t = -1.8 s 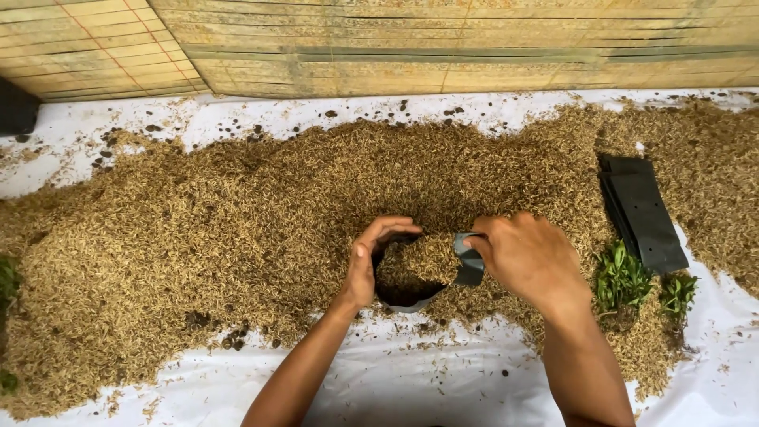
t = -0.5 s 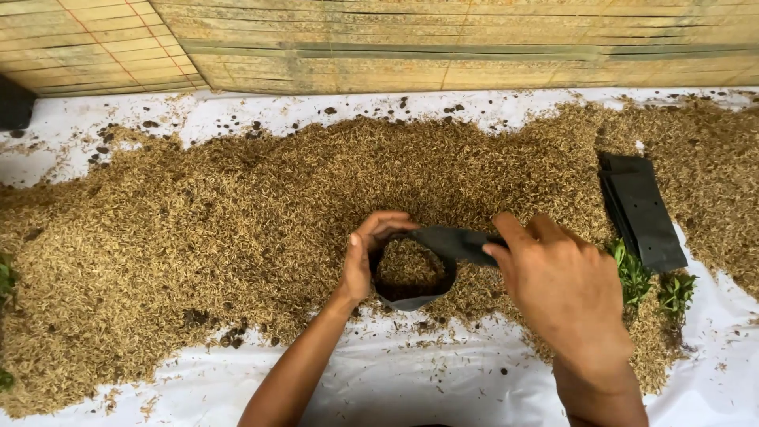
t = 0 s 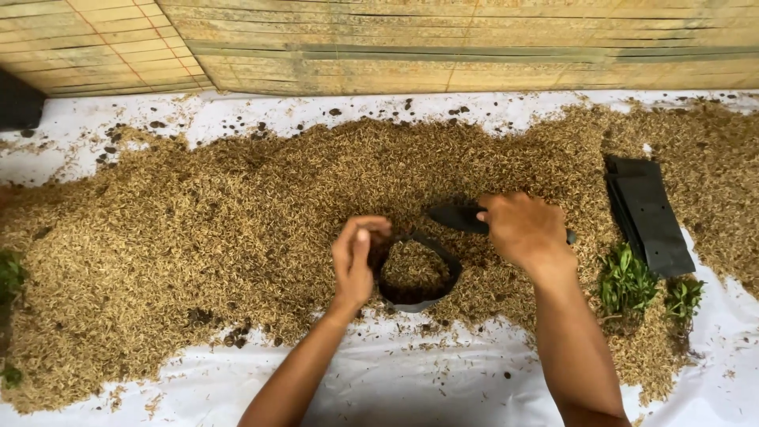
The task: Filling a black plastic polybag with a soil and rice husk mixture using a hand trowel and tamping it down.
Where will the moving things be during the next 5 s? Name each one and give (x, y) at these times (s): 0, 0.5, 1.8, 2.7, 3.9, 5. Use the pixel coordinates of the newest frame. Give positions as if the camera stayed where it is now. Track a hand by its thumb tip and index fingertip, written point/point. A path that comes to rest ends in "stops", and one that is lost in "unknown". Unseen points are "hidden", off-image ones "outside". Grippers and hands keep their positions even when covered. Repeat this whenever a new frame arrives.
black hand trowel: (472, 217) (431, 223) (467, 240) (465, 248) (486, 217) (422, 243)
left hand: (362, 227)/(389, 219) (354, 264)/(371, 231) (354, 255)/(386, 227) (350, 253)/(389, 226) (361, 249)/(412, 226) (364, 241)/(423, 224)
right hand: (494, 216)/(486, 214) (443, 225)/(447, 220) (478, 227)/(459, 210) (474, 237)/(445, 218) (482, 225)/(474, 221) (410, 249)/(409, 247)

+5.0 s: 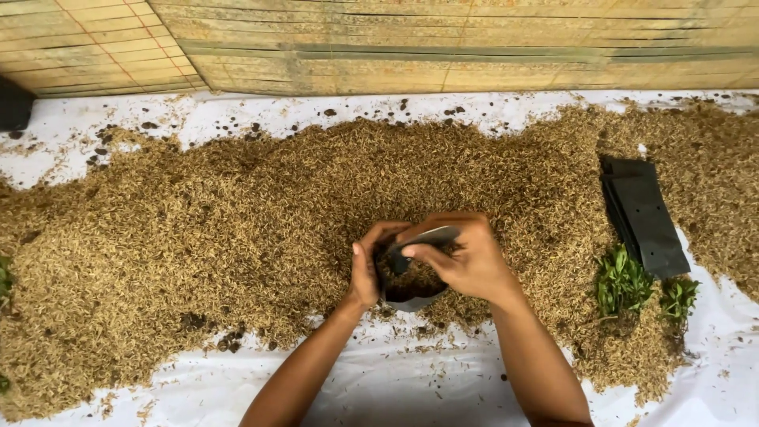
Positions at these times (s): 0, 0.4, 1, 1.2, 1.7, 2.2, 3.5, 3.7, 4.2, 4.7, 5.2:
black hand trowel: (417, 242) (409, 248) (406, 248) (401, 252) (419, 236) (432, 235) (462, 240) (458, 252) (455, 268) (436, 291) (406, 267)
left hand: (359, 240)/(419, 223) (358, 255)/(414, 221) (352, 255)/(413, 221) (354, 251)/(413, 221) (374, 229)/(431, 229) (395, 203)/(455, 228) (434, 194)/(454, 241) (437, 192)/(458, 233) (349, 263)/(404, 229) (364, 274)/(390, 234) (358, 268)/(397, 232)
right hand: (405, 248)/(404, 246) (414, 245)/(406, 246) (413, 248)/(407, 249) (401, 251)/(393, 254) (416, 236)/(407, 237) (431, 231)/(427, 227) (461, 246)/(452, 240) (457, 255)/(449, 249) (457, 267)/(450, 264) (441, 291)/(433, 282) (413, 262)/(406, 261)

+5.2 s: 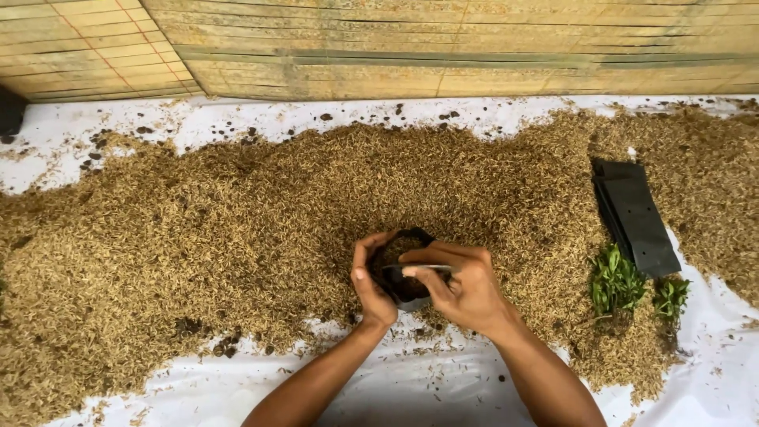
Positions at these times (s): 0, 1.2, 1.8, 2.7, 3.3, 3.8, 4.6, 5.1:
black hand trowel: (404, 269) (448, 232) (434, 242) (446, 246) (430, 249) (419, 259) (467, 222) (456, 197)
left hand: (357, 270)/(395, 235) (356, 259)/(401, 228) (366, 263)/(407, 227) (423, 310)/(392, 228) (361, 261)/(397, 228) (355, 249)/(403, 224) (361, 245)/(413, 224) (371, 222)/(381, 216)
right hand: (412, 264)/(404, 264) (445, 237)/(440, 229) (431, 244)/(422, 243) (444, 252)/(438, 248) (422, 256)/(418, 247) (416, 258)/(409, 254) (465, 223)/(448, 219) (463, 195)/(468, 198)

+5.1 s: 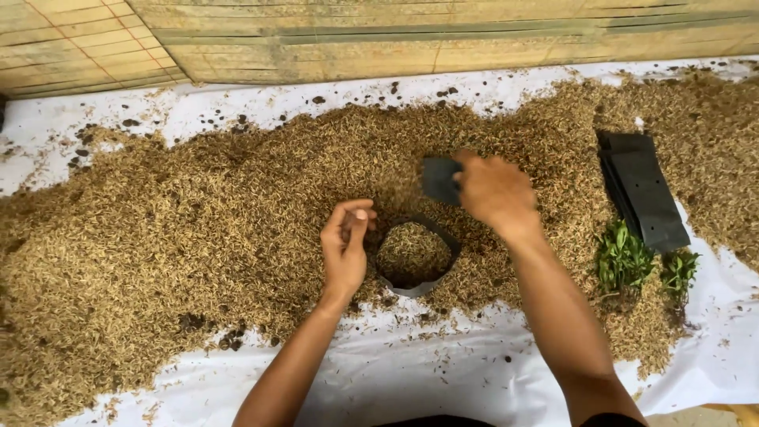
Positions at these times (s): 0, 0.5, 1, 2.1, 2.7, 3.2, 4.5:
black hand trowel: (449, 180) (451, 186) (475, 238) (419, 190) (462, 199) (462, 255) (445, 242)
left hand: (363, 210)/(373, 203) (364, 216)/(377, 211) (365, 229)/(409, 209) (341, 229)/(377, 213) (348, 227)/(382, 213) (409, 293)/(408, 212) (360, 233)/(424, 207)
right hand: (457, 177)/(462, 181) (461, 179)/(450, 179) (490, 228)/(472, 213) (428, 188)/(421, 192) (482, 198)/(470, 196) (538, 231)/(502, 214) (440, 235)/(452, 228)

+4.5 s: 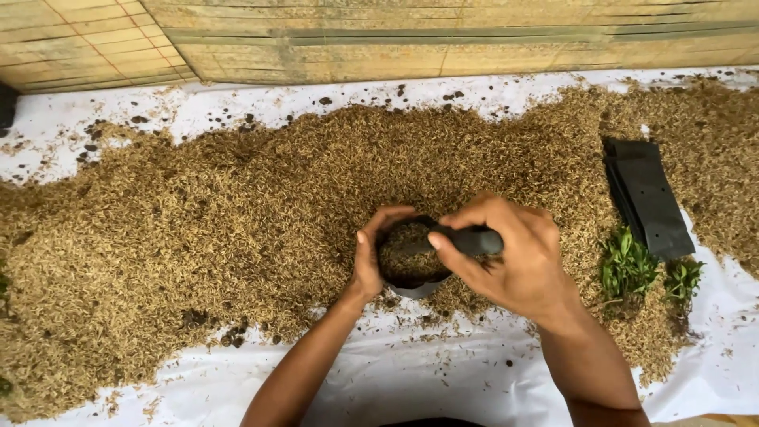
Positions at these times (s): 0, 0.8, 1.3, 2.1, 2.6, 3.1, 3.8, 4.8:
black hand trowel: (448, 242) (449, 235) (428, 224) (449, 246) (454, 249) (453, 235) (451, 249) (445, 267)
left hand: (362, 231)/(426, 206) (375, 217)/(436, 209) (385, 203)/(447, 215) (382, 203)/(450, 218) (391, 203)/(453, 221) (391, 206)/(443, 222) (371, 204)/(447, 215) (371, 221)/(432, 211)
right hand: (443, 235)/(456, 228) (458, 221)/(473, 216) (430, 210)/(442, 206) (446, 251)/(454, 241) (455, 237)/(477, 241) (459, 209)/(481, 224) (445, 255)/(453, 245) (443, 276)/(454, 254)

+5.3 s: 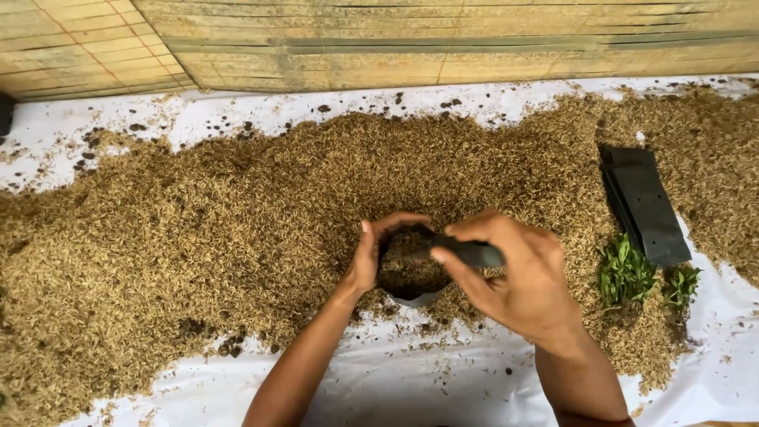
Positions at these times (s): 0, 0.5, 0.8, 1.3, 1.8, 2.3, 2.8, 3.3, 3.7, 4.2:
black hand trowel: (451, 250) (451, 249) (452, 255) (510, 191) (468, 188) (469, 190) (505, 219) (479, 255) (448, 266) (448, 246)
left hand: (369, 228)/(433, 219) (373, 224)/(436, 219) (375, 224)/(437, 219) (349, 219)/(404, 210) (350, 202)/(378, 203) (351, 202)/(377, 205) (362, 233)/(404, 214) (364, 232)/(418, 221) (374, 231)/(429, 222) (382, 225)/(441, 229)
right hand: (442, 250)/(461, 236) (441, 256)/(458, 237) (451, 251)/(463, 238) (525, 166)/(563, 167) (476, 173)/(494, 175) (496, 170)/(507, 175) (533, 203)/(548, 193) (481, 265)/(495, 242) (446, 276)/(450, 251) (442, 247)/(455, 238)

